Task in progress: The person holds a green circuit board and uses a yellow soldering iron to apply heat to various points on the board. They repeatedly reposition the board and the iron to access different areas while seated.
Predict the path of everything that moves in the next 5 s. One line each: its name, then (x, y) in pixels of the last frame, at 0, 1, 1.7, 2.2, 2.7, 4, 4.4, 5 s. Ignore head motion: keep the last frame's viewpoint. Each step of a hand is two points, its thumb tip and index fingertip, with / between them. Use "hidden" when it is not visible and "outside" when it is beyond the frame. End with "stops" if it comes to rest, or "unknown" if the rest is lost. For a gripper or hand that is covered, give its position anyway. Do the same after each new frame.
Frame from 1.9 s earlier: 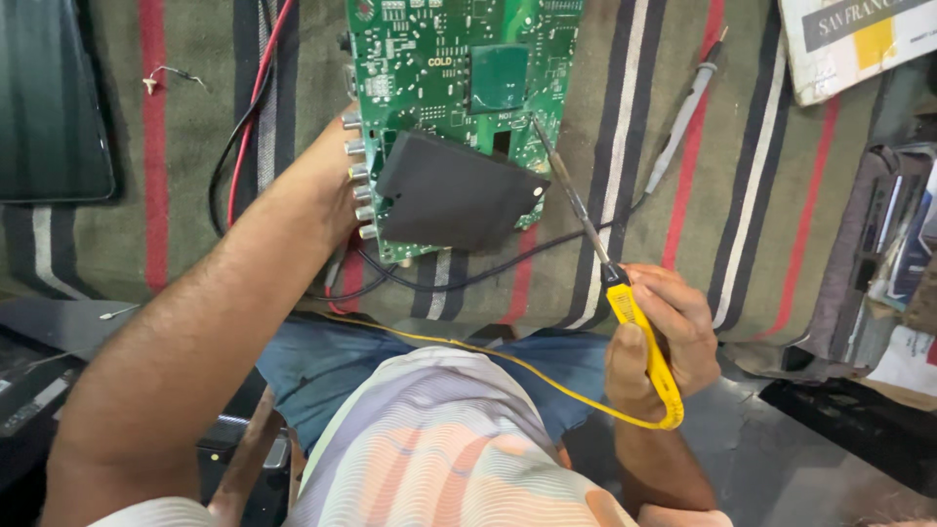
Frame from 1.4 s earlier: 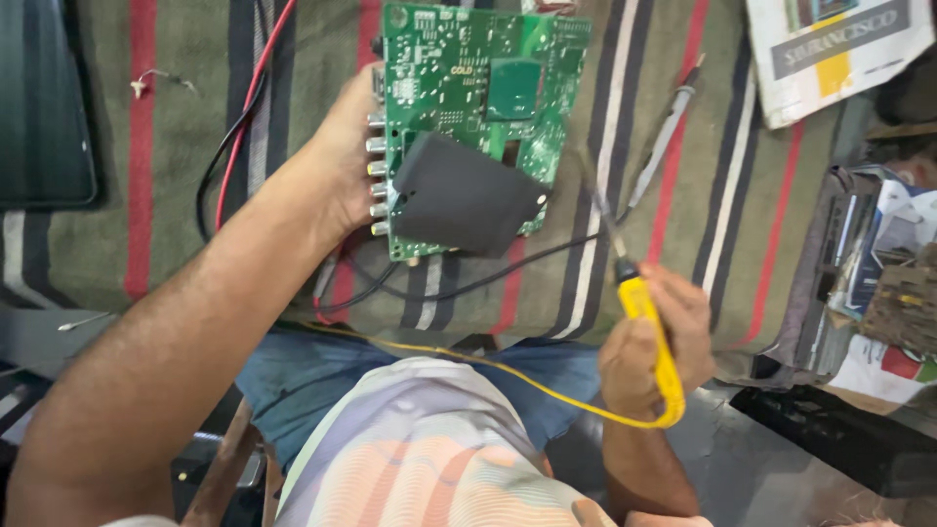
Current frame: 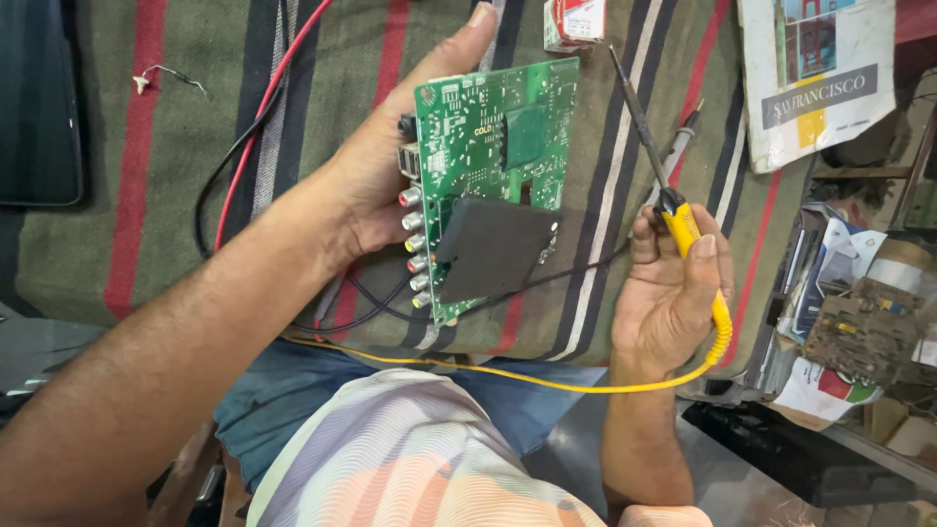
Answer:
green circuit board: (490, 183) (476, 191) (485, 202) (483, 195) (487, 194) (486, 194) (487, 195) (497, 210)
yellow soldering iron: (676, 214) (680, 239) (635, 335) (629, 337) (620, 348) (601, 348) (597, 348) (631, 333)
left hand: (473, 17)/(517, 114) (505, 60)/(523, 126) (531, 67)/(547, 131) (533, 62)/(552, 128) (533, 62)/(550, 128) (532, 61)/(557, 123) (536, 58)/(557, 111) (500, 56)/(546, 148)
right hand: (712, 245)/(697, 214) (715, 274)/(702, 241) (662, 376)/(655, 333) (648, 372)/(649, 337) (617, 387)/(637, 355) (594, 382)/(610, 356) (594, 382)/(608, 361) (639, 359)/(647, 341)

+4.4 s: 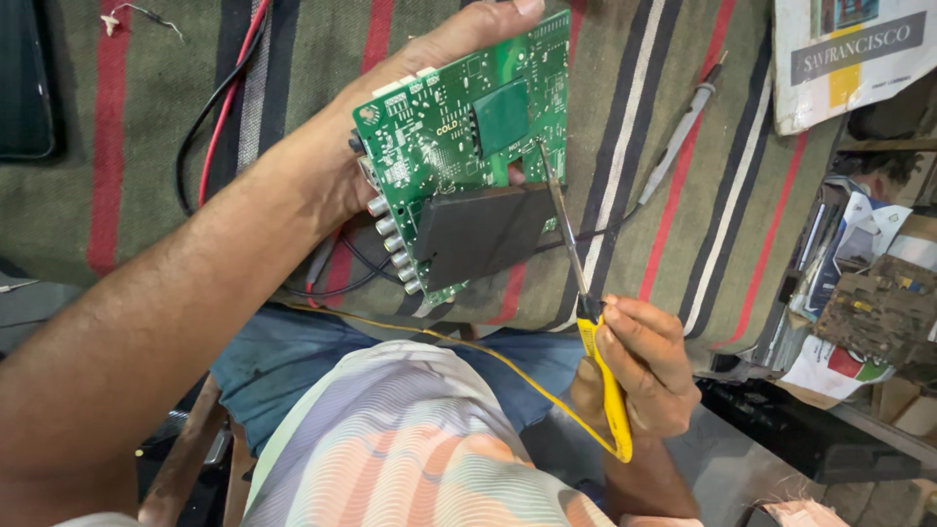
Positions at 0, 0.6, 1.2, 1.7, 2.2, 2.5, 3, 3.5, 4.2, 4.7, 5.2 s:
green circuit board: (473, 154) (485, 171) (542, 156) (533, 161) (550, 162) (554, 155) (543, 146) (542, 149) (554, 145) stops
yellow soldering iron: (590, 319) (626, 304) (691, 283) (696, 294) (705, 284) (697, 288) (700, 281) (702, 286) (698, 291) (701, 291) (696, 297)
left hand: outside/(550, 61) outside/(538, 104) (529, 116)/(535, 128) (521, 141)/(524, 151) (545, 142)/(557, 143) (537, 157)/(556, 134) (527, 148)/(543, 124) (531, 145)/(547, 120) (531, 143)/(549, 116) stops
right hand: (585, 354)/(600, 333) (634, 332)/(643, 313) (711, 318)/(715, 289) (716, 325)/(716, 297) (730, 314)/(730, 284) (717, 320)/(719, 295) (722, 314)/(726, 286) (729, 318)/(728, 290) (714, 322)/(719, 298) (719, 324)/(723, 297) (706, 319)/(718, 305)

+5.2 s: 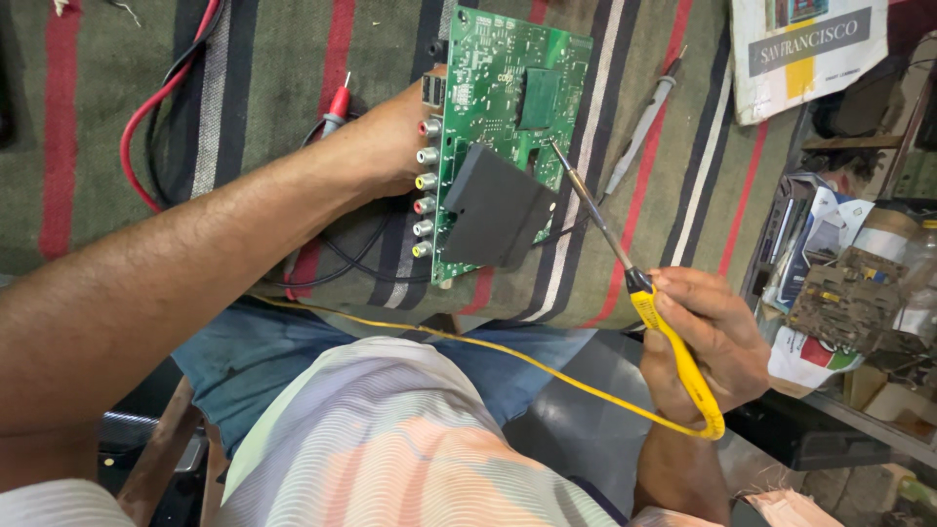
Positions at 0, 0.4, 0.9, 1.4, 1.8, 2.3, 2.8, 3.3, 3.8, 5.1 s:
green circuit board: (507, 143) (506, 141) (480, 151) (495, 164) (642, 298) (622, 259) (618, 265) (602, 270) (587, 266) (491, 111)
yellow soldering iron: (641, 291) (699, 295) (678, 343) (869, 444) (888, 193) (806, 164) (816, 175) (812, 184) (806, 180) (648, 285)
left hand: (482, 139)/(498, 111) (481, 140)/(497, 111) (448, 141)/(460, 111) (469, 139)/(483, 99) (634, 253)/(691, 236) (617, 199)/(638, 170) (617, 177)/(615, 169) (612, 171)/(612, 161) (595, 181)/(597, 171) (529, 29)/(573, 38)
right hand: (652, 313)/(661, 299) (715, 327)/(719, 292) (663, 373)/(693, 351) (835, 480)/(876, 454) (848, 294)/(913, 222) (817, 258)/(833, 191) (810, 271)/(842, 206) (812, 283)/(831, 215) (804, 285)/(813, 216) (657, 319)/(672, 287)

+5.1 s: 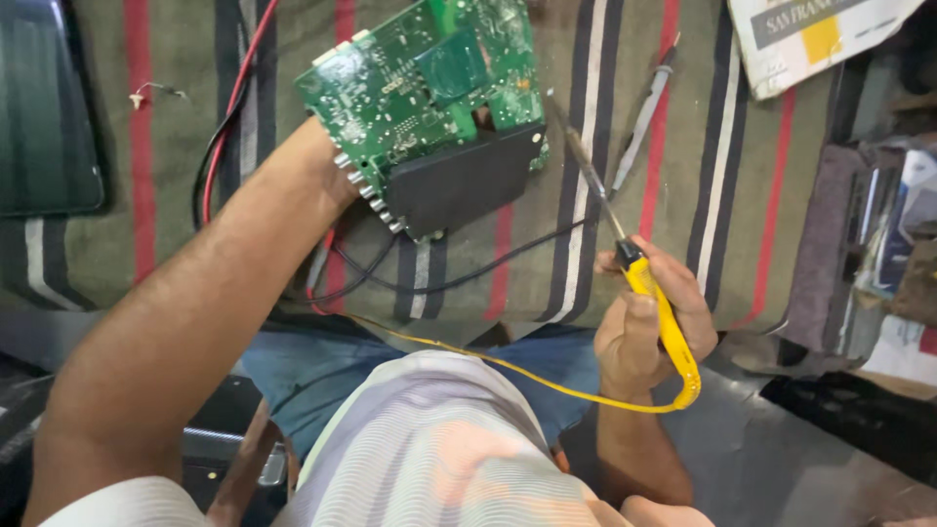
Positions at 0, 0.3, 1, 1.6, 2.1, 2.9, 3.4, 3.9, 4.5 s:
yellow soldering iron: (634, 263) (621, 263) (653, 147) (648, 134) (647, 135) (646, 132) (667, 191) (627, 240) (609, 247)
right hand: (646, 299)/(661, 264) (627, 286)/(638, 263) (672, 173)/(677, 141) (668, 156)/(671, 126) (669, 157)/(670, 127) (667, 154)/(670, 124) (685, 214)/(684, 184) (641, 263)/(648, 235) (612, 266)/(628, 243)

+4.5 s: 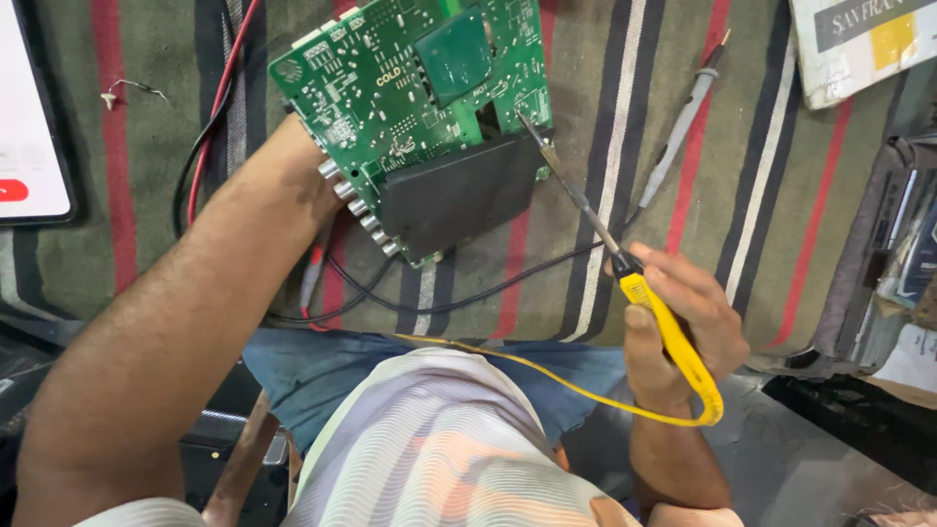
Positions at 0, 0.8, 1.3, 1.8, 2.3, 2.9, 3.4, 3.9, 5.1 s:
green circuit board: hidden hidden hidden hidden hidden (507, 143) (497, 160) (548, 191) (671, 277)
yellow soldering iron: (631, 278) (623, 287) (623, 287) (636, 280) outside outside (689, 41) (776, 59) (854, 77)
right hand: (633, 302)/(653, 275) (616, 310)/(636, 290) (617, 306)/(638, 291) (649, 304)/(672, 281) (739, 99)/outside outside (649, 14)/(653, 19) (768, 100)/(752, 51) (916, 103)/(872, 52)

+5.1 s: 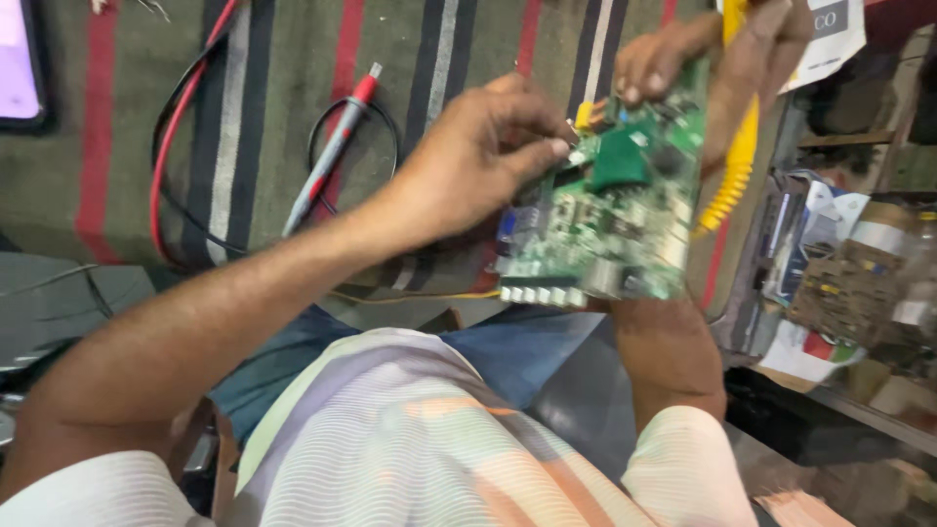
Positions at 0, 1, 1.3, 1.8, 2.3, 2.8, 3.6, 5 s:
green circuit board: (608, 198) (465, 123) (471, 124) (489, 118) (489, 115) (480, 93) (475, 86) (468, 81)
yellow soldering iron: (739, 29) (666, 219) (639, 260) (652, 244) (737, 195) (506, 154) (599, 179) (594, 269)
left hand: (558, 155)/(560, 145) (468, 99)/(491, 68) (485, 100)/(507, 73) (510, 111)/(537, 79) (520, 113)/(540, 72) (483, 66)/(501, 67) (478, 74)/(503, 82) (461, 40)/(503, 63)
right hand: (777, 51)/(751, 10) (712, 258)/(677, 211) (677, 281)/(654, 252) (682, 264)/(665, 244) (738, 260)/(731, 204) (435, 240)/(473, 186) (513, 254)/(527, 224) (620, 310)/(615, 269)

